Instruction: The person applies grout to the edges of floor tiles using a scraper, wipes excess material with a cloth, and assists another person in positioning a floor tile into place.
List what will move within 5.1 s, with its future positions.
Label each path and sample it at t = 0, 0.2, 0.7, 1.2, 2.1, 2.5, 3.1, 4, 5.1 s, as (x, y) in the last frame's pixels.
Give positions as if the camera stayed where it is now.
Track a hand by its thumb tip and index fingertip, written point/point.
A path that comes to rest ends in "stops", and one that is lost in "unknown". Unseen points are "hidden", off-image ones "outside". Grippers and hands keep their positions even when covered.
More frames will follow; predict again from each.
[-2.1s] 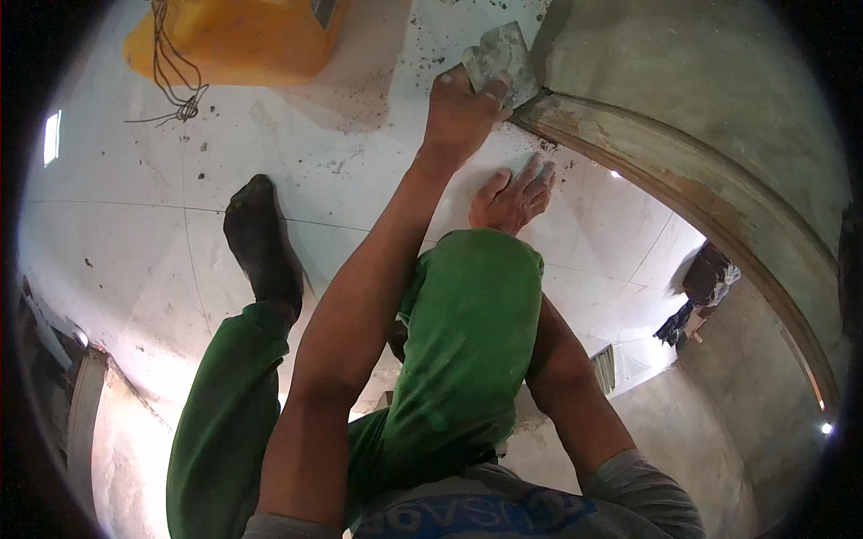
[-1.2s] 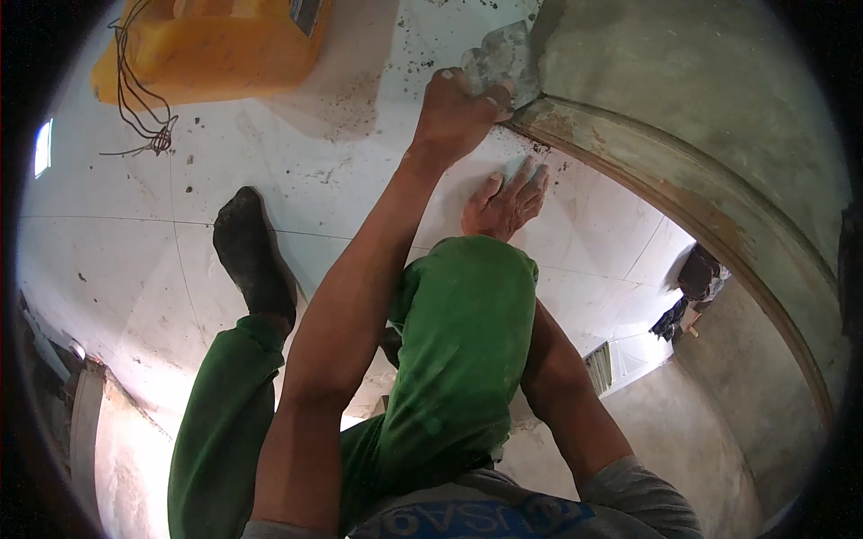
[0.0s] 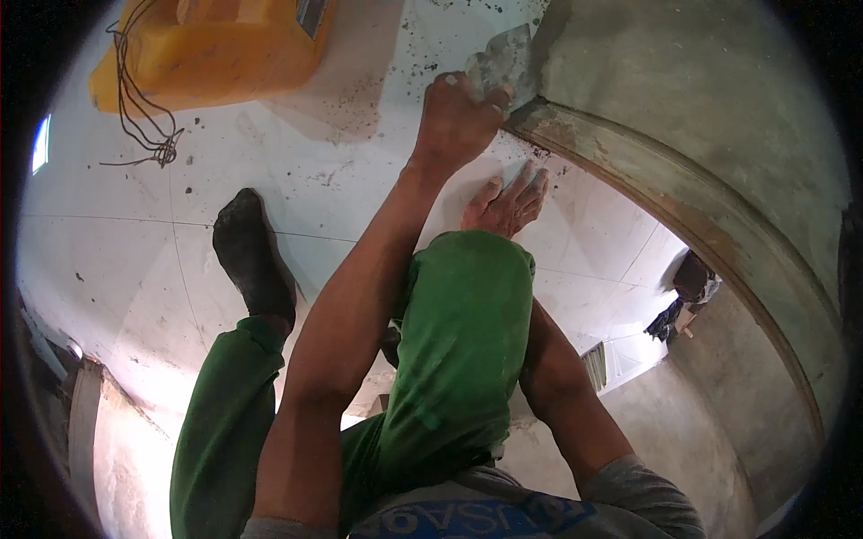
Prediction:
flat grout scraper: (503, 62) (506, 62) (493, 116) (501, 116) (518, 122) (517, 112) (545, 127) (540, 126) (490, 93)
left hand: (496, 114)/(501, 98) (494, 108)/(502, 94) (470, 140)/(471, 124) (494, 133)/(488, 128) (504, 136)/(500, 129) (512, 142)/(506, 132) (535, 174)/(531, 161) (545, 170)/(528, 152) (493, 131)/(491, 120)

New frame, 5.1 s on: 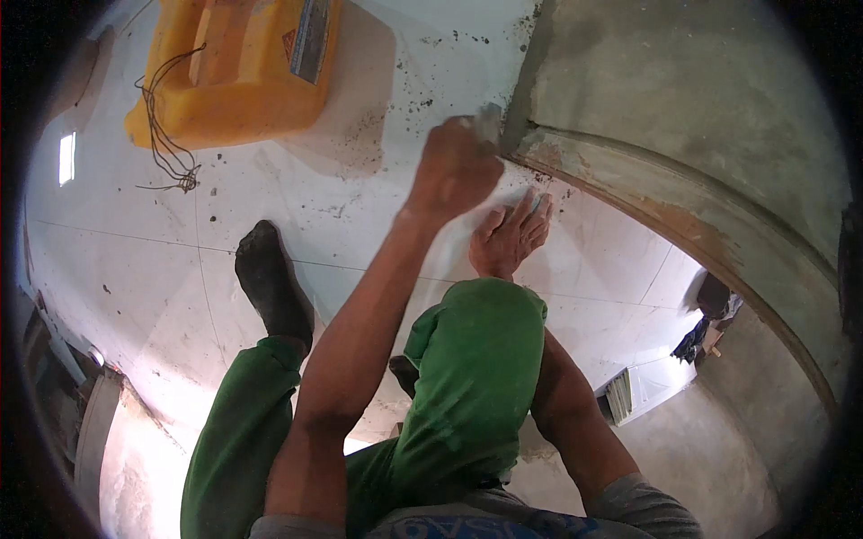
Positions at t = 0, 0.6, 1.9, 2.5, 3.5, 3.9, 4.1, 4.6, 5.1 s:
flat grout scraper: (485, 124) (525, 128) (462, 158) (487, 143) (502, 142) (470, 139) (336, 216) (412, 204) (442, 229)
left hand: (491, 160)/(489, 150) (518, 164)/(507, 170) (460, 159)/(458, 149) (496, 158)/(488, 136) (493, 160)/(489, 152) (433, 151)/(434, 143) (317, 217)/(324, 198) (400, 198)/(399, 199) (434, 233)/(437, 245)
right hand: (498, 207)/(537, 190) (492, 205)/(531, 187) (505, 210)/(541, 191) (506, 209)/(543, 192) (503, 210)/(541, 190) (501, 205)/(535, 187) (500, 205)/(534, 188) (504, 218)/(541, 200) (445, 270)/(456, 238)

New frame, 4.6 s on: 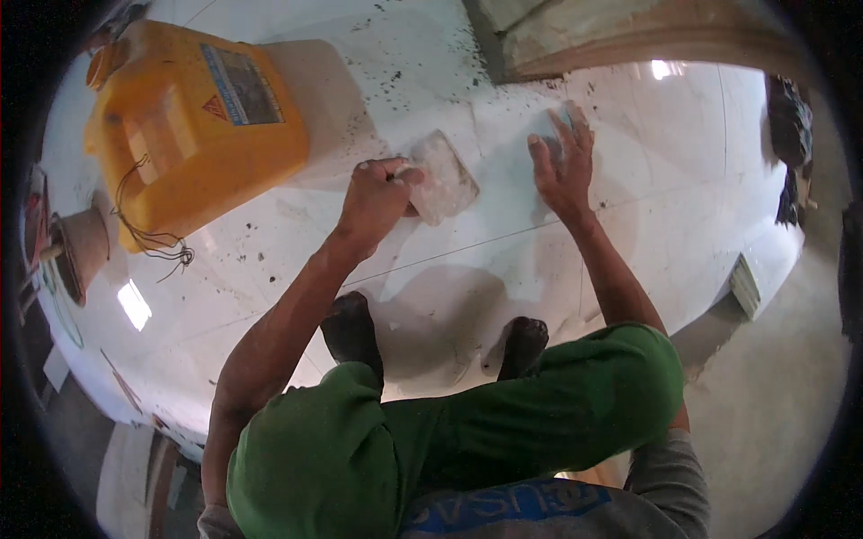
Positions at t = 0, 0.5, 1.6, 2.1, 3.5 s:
flat grout scraper: (438, 177) (467, 183) (514, 59) (519, 59) (535, 60)
left hand: (421, 176)/(426, 178) (453, 189)/(469, 200) (216, 321)/(216, 325) stops
right hand: (537, 144)/(561, 108) (496, 221)/(490, 185) (514, 79)/(531, 84) (520, 86)/(533, 84) (528, 76)/(538, 76)

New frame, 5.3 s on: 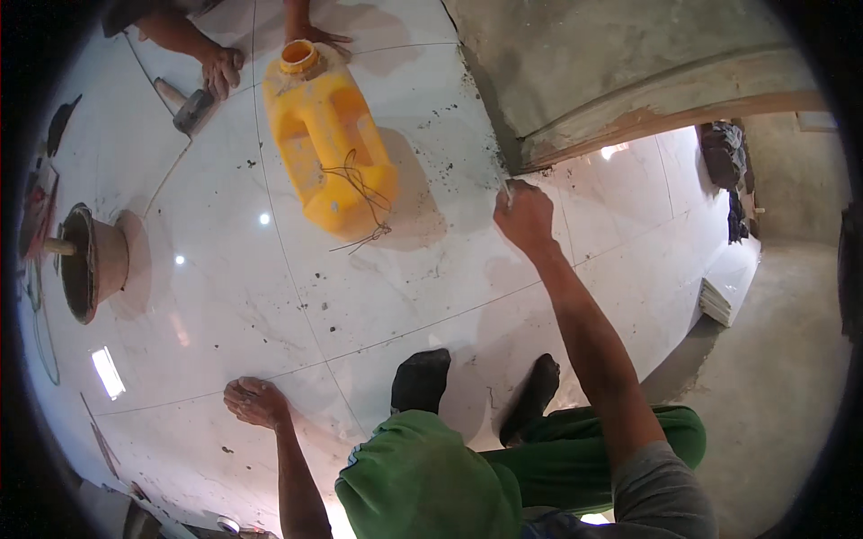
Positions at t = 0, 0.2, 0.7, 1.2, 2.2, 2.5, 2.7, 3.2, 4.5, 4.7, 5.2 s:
flat grout scraper: (506, 190) (459, 228) (575, 266) (558, 272) (510, 274) (518, 285) (511, 284) (508, 282) (515, 286) (511, 287) (513, 269)
yellow plastic jerrycan: (330, 146) (330, 146) (330, 146) (330, 146) (330, 146) (330, 146) (330, 146) (330, 146) (330, 146) (337, 149) (272, 128)
left hand: (242, 379)/(238, 383) (246, 376)/(239, 377) (428, 324)/(414, 297) (339, 519)/(467, 472) unknown
right hand: (499, 193)/(509, 197) (474, 236)/(474, 231) (592, 277)/(589, 270) (573, 281)/(582, 283) (528, 280)/(528, 278) (538, 291)/(537, 289) (534, 289)/(531, 285) (528, 285)/(534, 284) (534, 292)/(531, 290) (529, 294)/(527, 291) (537, 277)/(535, 276)

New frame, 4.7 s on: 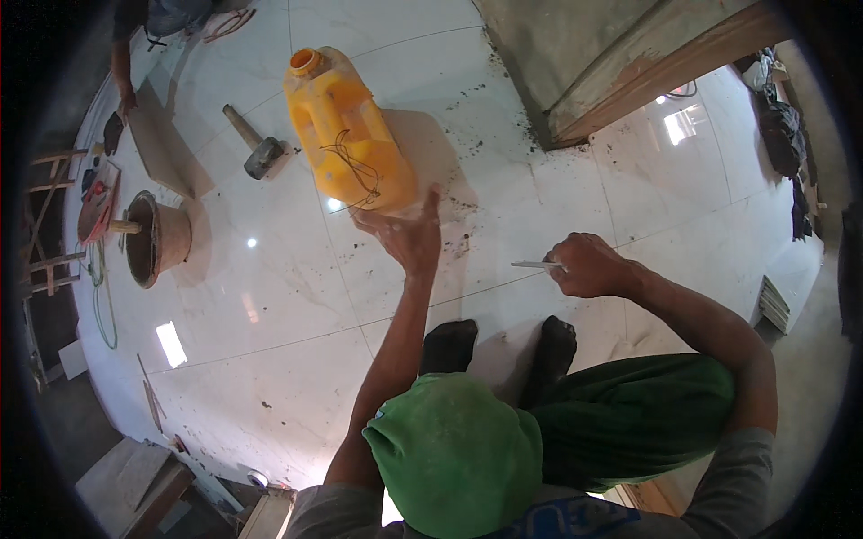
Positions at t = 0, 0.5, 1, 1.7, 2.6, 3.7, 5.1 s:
flat grout scraper: (537, 264) (539, 245) (523, 253) (465, 26) (478, 52) (481, 51) (481, 45)
yellow plastic jerrycan: (347, 135) (297, 122) (305, 116) stops
left hand: (431, 190)/(353, 192) (362, 193)/(321, 200) (517, 253)/(510, 242) (450, 33)/(454, 27) (467, 58)/(477, 51) (478, 46)/(462, 48) (480, 49)/(467, 45)
right hand: (554, 271)/(554, 268) (563, 254)/(562, 253) (564, 240)/(559, 221) (636, 202)/(646, 185) stops

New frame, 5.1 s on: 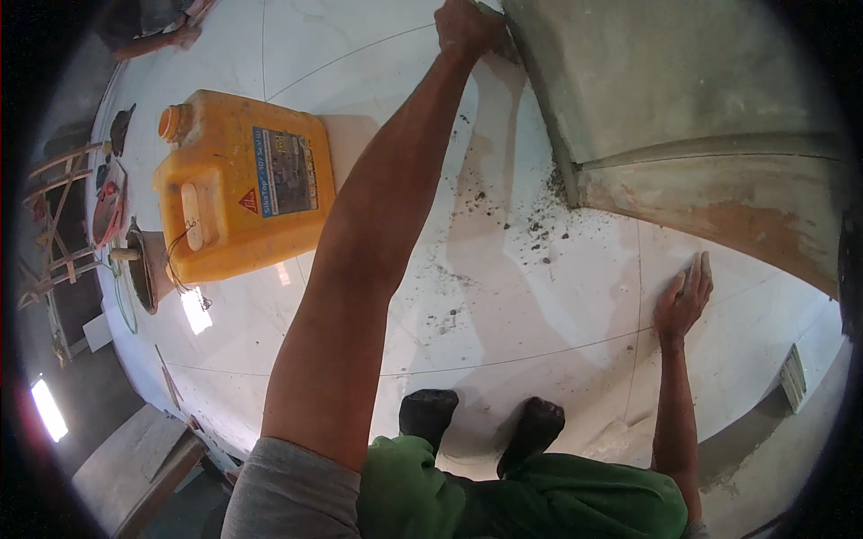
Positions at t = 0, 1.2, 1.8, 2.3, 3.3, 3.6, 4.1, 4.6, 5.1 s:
flat grout scraper: (500, 35) (511, 49) (513, 73) (516, 96) (527, 138) (541, 143) (496, 129) (490, 16) (516, 69)
left hand: (499, 42)/(482, 35) (513, 62)/(496, 64) (508, 85)/(500, 91) (516, 108)/(507, 117) (526, 147)/(512, 143) (536, 156)/(524, 163) (493, 125)/(485, 122) (475, 29)/(480, 18) (496, 81)/(499, 72)

